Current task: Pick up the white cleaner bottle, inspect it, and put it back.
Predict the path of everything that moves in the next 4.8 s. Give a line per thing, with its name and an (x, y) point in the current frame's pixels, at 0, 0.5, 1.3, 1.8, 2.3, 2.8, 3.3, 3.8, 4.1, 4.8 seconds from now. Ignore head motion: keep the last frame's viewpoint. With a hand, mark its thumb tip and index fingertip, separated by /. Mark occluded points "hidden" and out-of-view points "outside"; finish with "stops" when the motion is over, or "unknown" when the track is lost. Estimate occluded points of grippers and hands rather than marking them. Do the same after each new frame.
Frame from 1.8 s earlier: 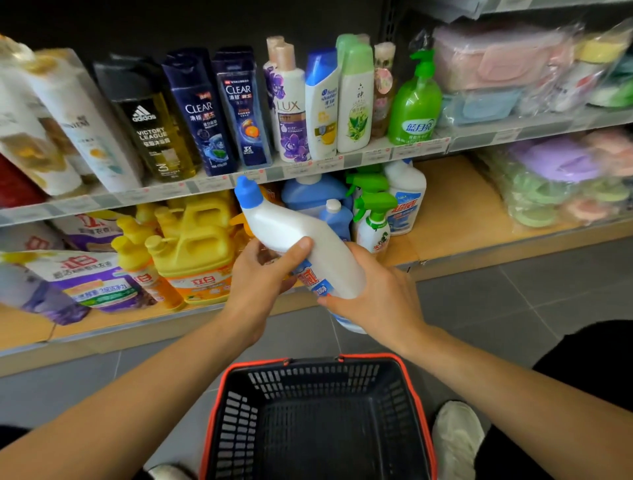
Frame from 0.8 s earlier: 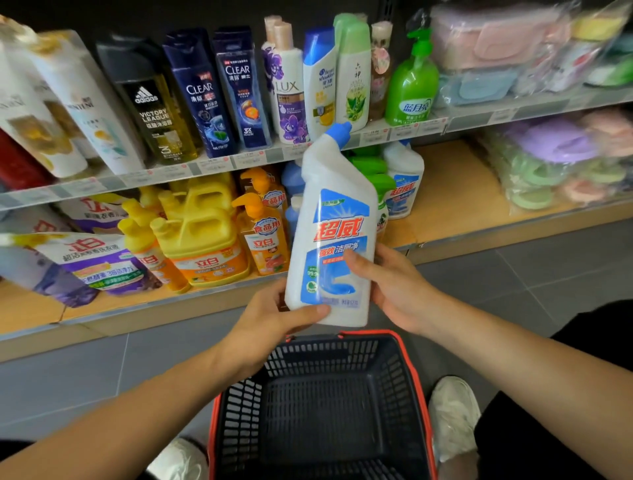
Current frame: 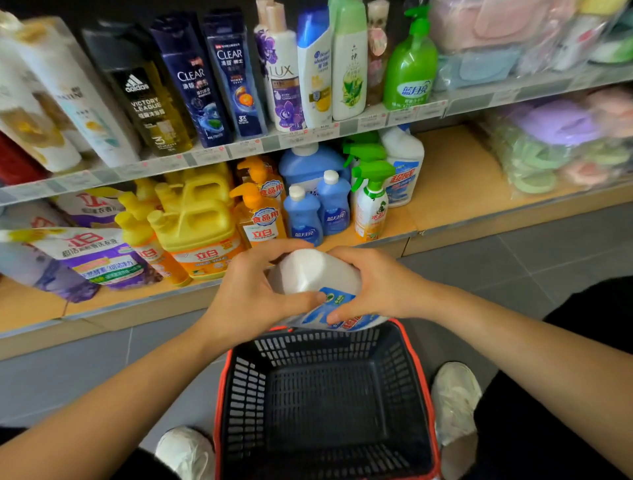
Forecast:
white cleaner bottle with blue cap: (326, 292) (315, 292) (335, 250) (330, 259) (344, 238) (356, 224) (353, 245) (317, 289) (319, 294) (313, 296)
left hand: (322, 297)/(311, 252) (309, 251)/(308, 255) (304, 257)/(308, 215) (320, 266)/(310, 213) (289, 241)/(290, 228) (341, 316)/(339, 296) (319, 270)/(309, 250) (329, 245)/(318, 243) (314, 253)/(312, 253) (332, 239)/(336, 229)
right hand: (327, 318)/(320, 270) (320, 312)/(311, 259) (331, 265)/(341, 221) (334, 273)/(336, 228) (349, 239)/(350, 215) (372, 206)/(399, 176) (379, 217)/(394, 222) (390, 201)/(398, 197) (405, 179)/(429, 147) (406, 186)/(422, 170)

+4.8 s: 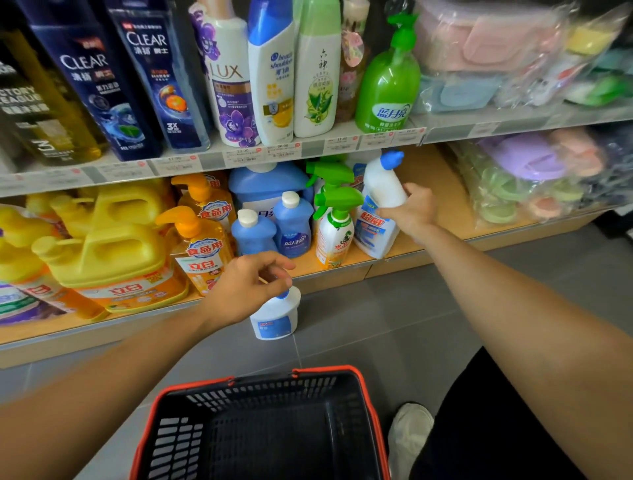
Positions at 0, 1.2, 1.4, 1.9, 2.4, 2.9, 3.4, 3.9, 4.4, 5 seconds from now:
white cleaner bottle with blue cap: (379, 210) (276, 453) (258, 438) outside (230, 477) (249, 439) (252, 450) outside (259, 452) (273, 372)
left hand: (286, 282)/(292, 269) (235, 270)/(241, 258) (219, 291)/(212, 259) (167, 291)/(216, 262) (204, 306)/(197, 261) (203, 293)/(193, 284) (181, 267)/(221, 258) (193, 293)/(200, 261) (203, 284)/(194, 251) (269, 382)/(273, 333)
right hand: (375, 214)/(392, 198) (296, 330)/(295, 277) (276, 341)/(278, 281) (284, 350)/(270, 293) (272, 350)/(267, 290) (266, 355)/(268, 291) (278, 349)/(276, 294) (271, 353)/(268, 295) (269, 359)/(273, 302) (312, 285)/(315, 256)

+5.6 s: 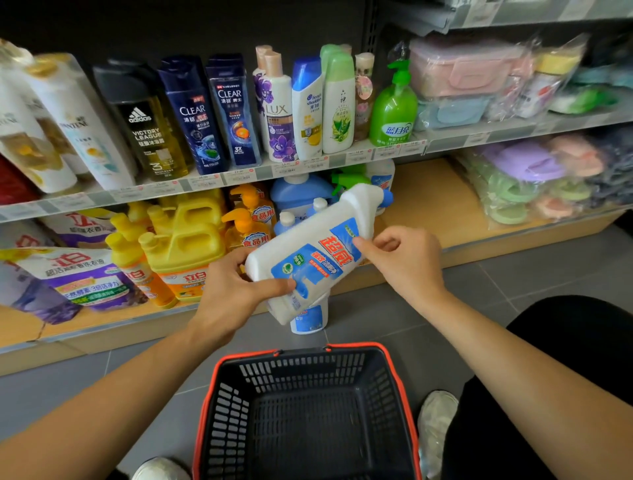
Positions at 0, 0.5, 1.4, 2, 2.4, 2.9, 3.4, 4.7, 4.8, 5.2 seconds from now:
white cleaner bottle with blue cap: (316, 255) (323, 292) (311, 283) (328, 284) (325, 283) (327, 288) (332, 260) (313, 268) (311, 281) (321, 283)
left hand: (297, 285)/(274, 258) (322, 301)/(312, 255) (295, 255)/(287, 259) (298, 271)/(309, 236) (295, 264)/(293, 237) (297, 278)/(310, 245) (307, 298)/(305, 266) (315, 288)/(299, 256) (320, 296)/(310, 257) (289, 282)/(285, 248)
right hand: (354, 238)/(371, 250) (324, 319)/(321, 275) (316, 308)/(320, 262) (317, 298)/(327, 263) (318, 294)/(327, 264) (316, 302)/(326, 270) (334, 257)/(340, 236) (332, 283)/(330, 223) (330, 304)/(318, 248) (343, 305)/(342, 273)

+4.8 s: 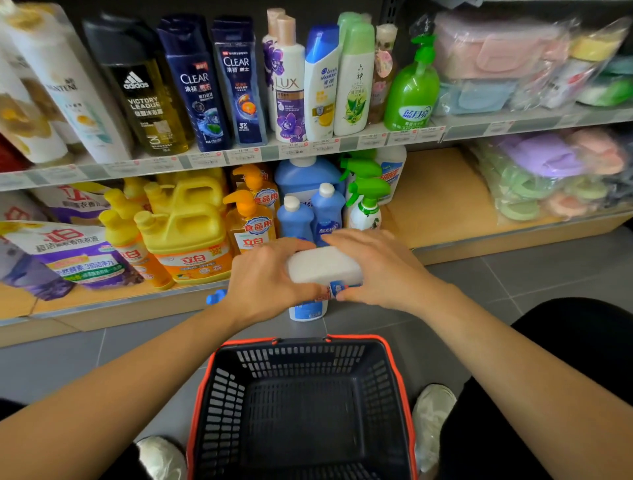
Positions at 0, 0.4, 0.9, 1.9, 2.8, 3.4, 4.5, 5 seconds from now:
white cleaner bottle with blue cap: (316, 272) (326, 271) (351, 281) (366, 275) (364, 275) (357, 286) stops
white cleaner bottle with blue cap: (391, 171) (391, 171) (391, 171) (391, 171) (398, 180) (430, 220) (291, 368) (312, 344)
left hand: (326, 289)/(316, 246) (292, 272)/(289, 235) (318, 272)/(316, 259) (368, 280)/(352, 273) (366, 275)/(348, 271) (345, 260)/(351, 245) (234, 231)/(273, 227) (263, 253)/(264, 238)
right hand: (335, 297)/(325, 237) (347, 298)/(347, 264) (373, 311)/(364, 281) (385, 194)/(409, 178) (383, 205)/(401, 190) (420, 240)/(437, 224) (315, 356)/(299, 315) (310, 354)/(312, 300)

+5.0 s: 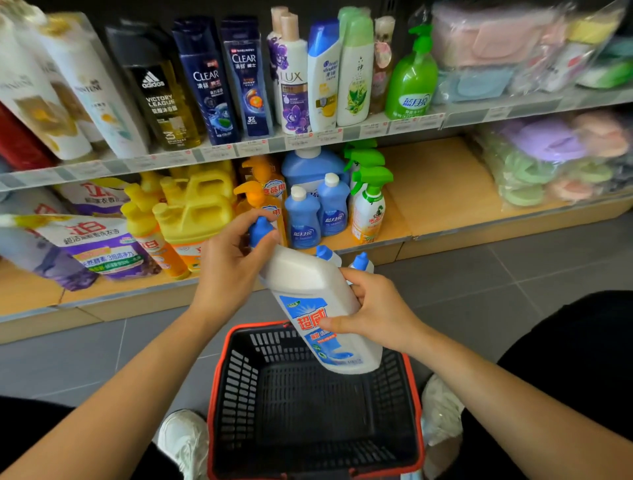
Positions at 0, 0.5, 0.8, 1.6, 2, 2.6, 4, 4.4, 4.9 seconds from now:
white cleaner bottle with blue cap: (320, 307) (326, 306) (325, 307) (351, 249) (346, 237) (349, 317) (350, 285) (342, 283) (349, 283)
left hand: (274, 234)/(274, 220) (277, 229)/(282, 218) (281, 234)/(282, 216) (337, 313)/(327, 295) (313, 275)/(306, 252) (342, 310)/(335, 270) (334, 284)/(336, 264) (300, 257)/(302, 250) (318, 279)/(340, 248)
right hand: (319, 325)/(320, 278) (326, 322)/(328, 283) (326, 319)/(326, 283) (366, 248)/(362, 241) (370, 243)/(361, 253) (346, 336)/(338, 295) (344, 310)/(348, 259) (345, 306)/(348, 254) (344, 303)/(350, 253)

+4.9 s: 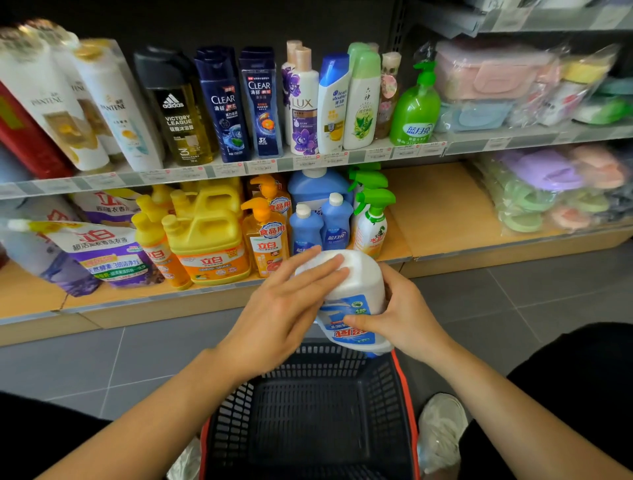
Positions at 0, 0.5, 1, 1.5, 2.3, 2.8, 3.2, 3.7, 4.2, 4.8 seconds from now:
white cleaner bottle with blue cap: (315, 295) (315, 295) (315, 295) (315, 295) (315, 295) (315, 295) (327, 293) (319, 296) (318, 297) (328, 256)
white cleaner bottle with blue cap: (350, 302) (346, 300) (356, 283) (387, 269) (427, 286) (398, 304) (395, 300) (396, 305) (437, 238) (408, 204)
left hand: (320, 297)/(342, 267) (319, 286)/(306, 239) (334, 314)/(330, 291) (341, 358)/(336, 328) (409, 278)/(392, 288) (330, 287)/(330, 262) (334, 277)/(331, 266) (322, 286)/(321, 272) (320, 284)/(315, 273) (333, 234)/(327, 219)
right hand: (344, 321)/(352, 272) (346, 309)/(356, 268) (369, 273)/(372, 250) (402, 258)/(412, 251) (397, 301)/(409, 271) (385, 299)/(399, 287) (390, 291)/(403, 287) (393, 301)/(400, 293) (452, 193)/(466, 206) (408, 175)/(414, 181)

